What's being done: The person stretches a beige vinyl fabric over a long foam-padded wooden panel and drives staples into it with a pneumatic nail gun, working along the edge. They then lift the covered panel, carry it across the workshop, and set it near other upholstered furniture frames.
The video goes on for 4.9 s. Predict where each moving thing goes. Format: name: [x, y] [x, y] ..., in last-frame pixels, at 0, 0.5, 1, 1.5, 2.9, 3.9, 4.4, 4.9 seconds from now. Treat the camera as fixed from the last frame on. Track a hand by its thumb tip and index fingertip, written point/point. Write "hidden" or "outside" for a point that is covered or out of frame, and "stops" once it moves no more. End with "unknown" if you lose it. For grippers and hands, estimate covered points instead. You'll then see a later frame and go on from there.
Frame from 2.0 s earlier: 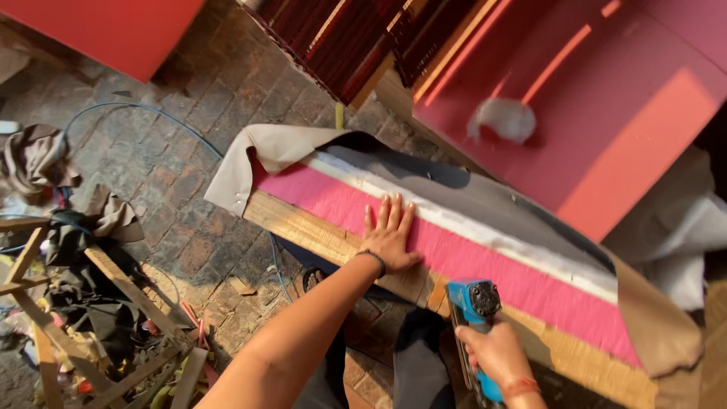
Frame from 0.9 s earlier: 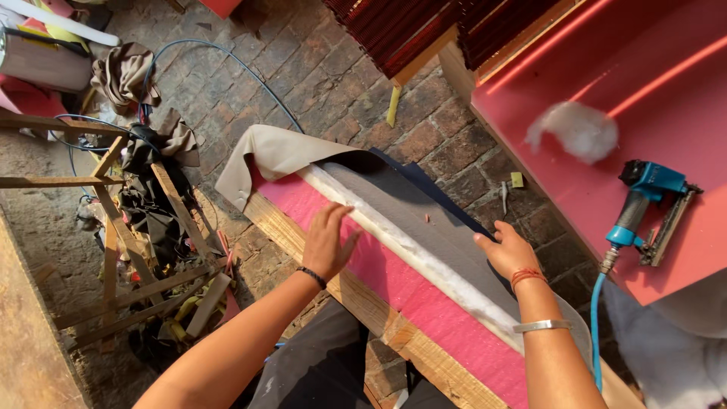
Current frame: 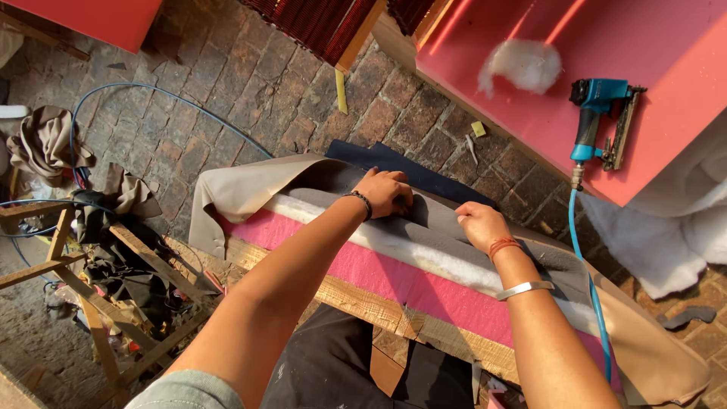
beige vinyl fabric: [437, 227] [444, 226] [451, 244] [449, 246] [456, 275] [435, 268] [417, 262] [388, 246]
foam-padded wooden panel: [420, 290] [420, 290] [420, 290] [420, 290] [420, 290] [420, 290] [409, 279] [384, 258]
blue air hose: [588, 273] [588, 273] [588, 273] [588, 273] [588, 273] [588, 273] [588, 273] [588, 303]
left hand: [405, 213]/[415, 202] [351, 153]/[357, 116] [403, 262]/[400, 258] [390, 279]/[396, 267] [455, 275]/[478, 258] [394, 326]/[416, 302] [397, 336]/[414, 304] [398, 330]/[410, 292]
right hand: [457, 216]/[456, 211] [443, 281]/[452, 259] [439, 304]/[435, 288] [441, 284]/[433, 278] [410, 352]/[405, 345] [396, 338]/[391, 342] [541, 187]/[562, 179] [580, 132]/[621, 116]

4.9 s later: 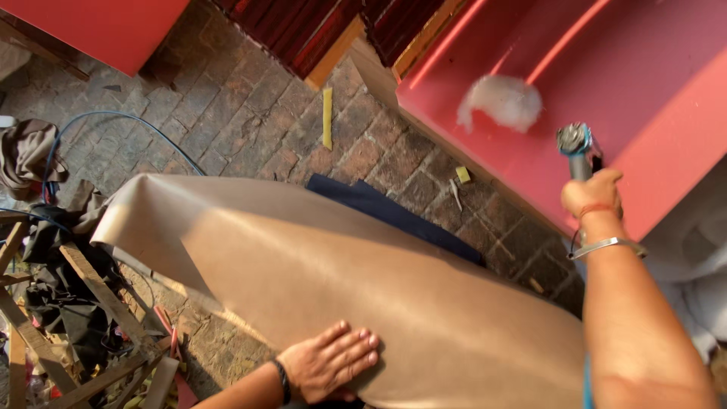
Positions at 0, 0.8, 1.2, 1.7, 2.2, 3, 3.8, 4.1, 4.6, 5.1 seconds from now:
blue pneumatic staple gun: [580, 157] outside outside outside outside outside outside outside outside outside
beige vinyl fabric: [352, 290] [426, 260] [424, 251] [417, 250] [376, 244] [389, 255] [442, 287] [442, 296] [447, 311] [426, 288]
foam-padded wooden panel: [352, 307] [395, 313] [386, 304] [385, 312] [386, 317] [390, 353] [375, 351] [377, 367] outside outside
blue air hose: [587, 381] [65, 161] [65, 161] outside outside outside outside outside outside outside
left hand: [355, 400]/[374, 350] [389, 360]/[374, 289] [388, 355]/[367, 285] [381, 360]/[343, 281] [355, 343]/[317, 269] [346, 350]/[338, 286] [311, 365]/[355, 296] [317, 374]/[355, 304] [413, 331]/[427, 284] [344, 378]/[398, 339]
right hand: [569, 184]/[611, 170] outside outside/[403, 404] outside outside outside [392, 399]/[402, 406] [381, 402]/[396, 404] outside outside

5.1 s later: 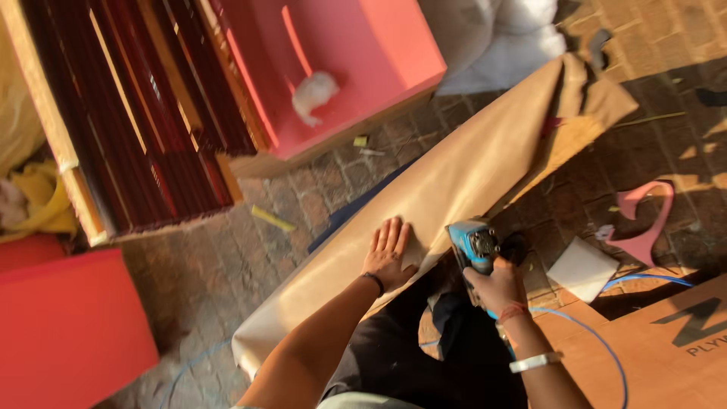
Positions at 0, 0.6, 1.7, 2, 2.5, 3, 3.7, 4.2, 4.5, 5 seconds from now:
blue pneumatic staple gun: [475, 250] [566, 218] outside outside outside outside outside outside outside outside
beige vinyl fabric: [426, 204] [419, 207] outside stops
foam-padded wooden panel: [437, 218] [423, 205] [492, 227] stops
blue air hose: [596, 335] [473, 361] outside outside outside outside outside outside outside hidden
left hand: [420, 265]/[408, 216] [490, 204]/[506, 194] outside outside outside outside outside outside outside outside
right hand: [467, 269]/[474, 270] [549, 227]/[539, 194] outside outside outside outside outside outside outside outside

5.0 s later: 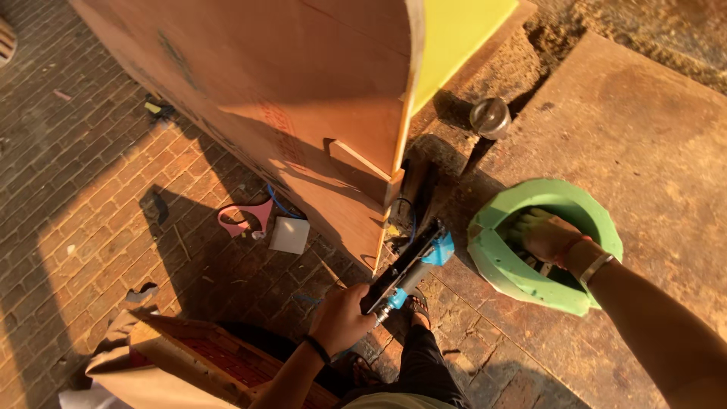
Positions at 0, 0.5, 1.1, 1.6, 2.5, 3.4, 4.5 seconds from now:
blue pneumatic staple gun: [411, 266] [403, 264] [393, 259] [371, 249] [337, 310] [209, 371] outside
beige vinyl fabric: [131, 381] [131, 381] [131, 381] [131, 381] [131, 381] [131, 381] outside
foam-padded wooden panel: [199, 358] [199, 358] [199, 358] [199, 358] [199, 358] [199, 358] outside
left hand: [371, 314]/[363, 307] [363, 314]/[358, 299] [357, 307]/[352, 298] [348, 308]/[339, 301] [319, 351]/[316, 332] [214, 403]/[207, 394] outside
right hand: [524, 241]/[511, 234] [532, 231]/[541, 231] [569, 161]/[580, 161] [506, 181]/[513, 177] [351, 289]/[342, 273] [219, 327]/[204, 332] outside

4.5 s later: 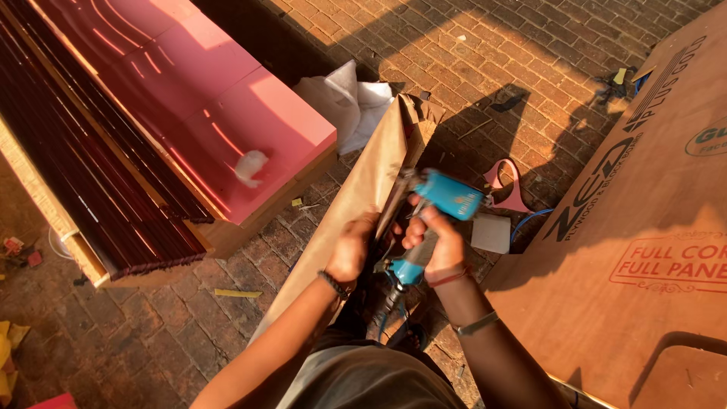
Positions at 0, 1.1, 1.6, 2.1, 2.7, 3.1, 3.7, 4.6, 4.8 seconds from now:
blue pneumatic staple gun: [429, 218] [417, 212] [457, 156] [353, 185] [359, 193] stops
beige vinyl fabric: [346, 222] [344, 229] [328, 239] [328, 241] [343, 219] [359, 205] [370, 196] [380, 194] [383, 191]
foam-padded wooden panel: [358, 233] [354, 237] [341, 239] [348, 233] [352, 222] [379, 197] stops
blue air hose: [383, 327] [503, 319] [502, 244] [463, 232] [423, 228] stops
left hand: [366, 212]/[392, 233] [351, 252]/[322, 238] [367, 210]/[330, 208] [366, 226]/[344, 214] [374, 253]/[354, 239] [324, 232]/[319, 230] [371, 126]/[369, 130] [405, 116]/[400, 117] [406, 114]/[400, 115]
right hand: [440, 204]/[422, 198] [410, 230]/[418, 229] [459, 171]/[452, 162] [372, 196]/[354, 179] [384, 148]/[387, 140] [392, 126]/[393, 132] [414, 108]/[415, 124] [419, 126]/[419, 132] [416, 119]/[422, 119]

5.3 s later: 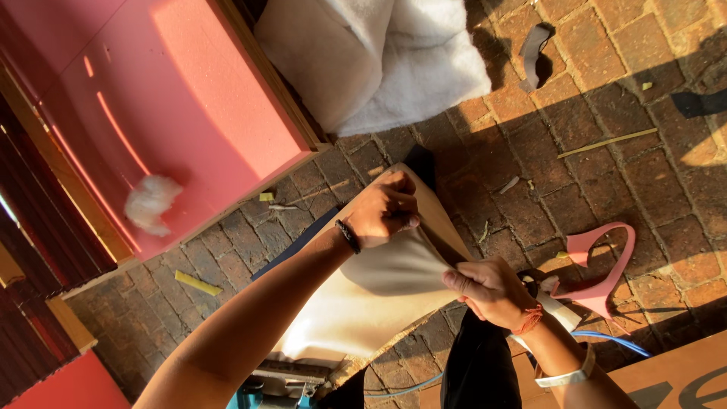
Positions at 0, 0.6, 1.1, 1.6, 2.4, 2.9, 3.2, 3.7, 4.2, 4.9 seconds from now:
blue pneumatic staple gun: [278, 386] [278, 386] [278, 386] [278, 386] [278, 386] [278, 386] [278, 386] [247, 372] [441, 398] [517, 262]
beige vinyl fabric: [363, 295] [357, 274] [357, 281] [331, 281] [316, 277] [293, 305] [266, 313] [263, 316] [260, 356] [269, 355]
blue air hose: [398, 392] [398, 392] [398, 392] [398, 392] [398, 392] [398, 392] [398, 392] [482, 401] [673, 378] [611, 358]
left hand: [414, 224]/[406, 214] [331, 226]/[334, 208] [383, 216]/[381, 175] [421, 232]/[421, 189] [410, 214]/[398, 168] [469, 266]/[455, 223] [480, 258]/[458, 224] [474, 245]/[458, 195] [483, 259]/[402, 200] [482, 260]/[403, 212]
right hand: [446, 274]/[467, 299] [454, 273]/[470, 298] [454, 279]/[472, 304] [471, 283]/[490, 309] [466, 268]/[478, 289] [468, 259]/[462, 268] [389, 363]/[384, 356] [264, 385]/[228, 371] outside/[466, 398] [521, 296]/[529, 282]

